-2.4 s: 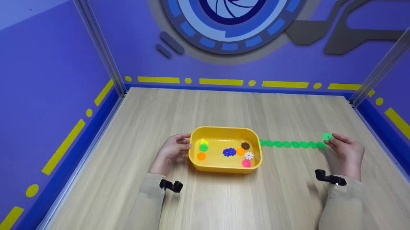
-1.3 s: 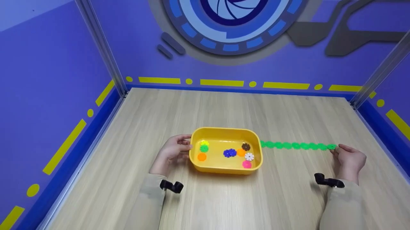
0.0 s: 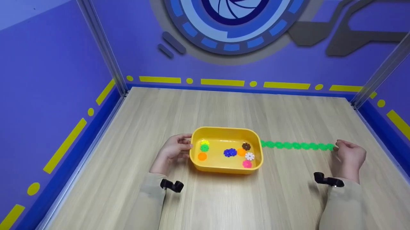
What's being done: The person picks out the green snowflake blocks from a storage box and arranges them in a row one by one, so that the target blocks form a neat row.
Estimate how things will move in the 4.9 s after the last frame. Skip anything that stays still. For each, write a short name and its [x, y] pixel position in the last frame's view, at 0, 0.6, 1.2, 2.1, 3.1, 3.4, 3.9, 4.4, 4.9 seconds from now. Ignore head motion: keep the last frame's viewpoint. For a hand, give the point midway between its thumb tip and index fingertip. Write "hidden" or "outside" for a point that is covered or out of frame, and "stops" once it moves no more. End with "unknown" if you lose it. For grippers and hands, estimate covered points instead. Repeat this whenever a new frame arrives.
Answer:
right hand: [336, 144] [324, 134] [313, 127] [283, 127] [255, 132] [242, 135] [223, 140] [212, 144] [207, 148]

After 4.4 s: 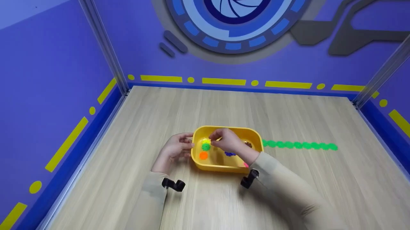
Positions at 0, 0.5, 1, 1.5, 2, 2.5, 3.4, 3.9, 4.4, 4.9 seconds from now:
green snowflake block: [206, 147] [206, 147] [205, 146] [208, 148] [217, 147] [230, 143] [256, 139] [274, 138] [294, 138] [310, 139]
right hand: [213, 143] [208, 147] [206, 148] [210, 150] [220, 148] [232, 144] [259, 140] [276, 138] [297, 138] [313, 138]

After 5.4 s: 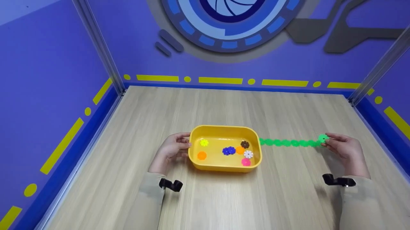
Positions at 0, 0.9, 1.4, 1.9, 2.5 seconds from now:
green snowflake block: [323, 138] [340, 141] [340, 143] stops
right hand: [325, 139] [344, 144] unknown

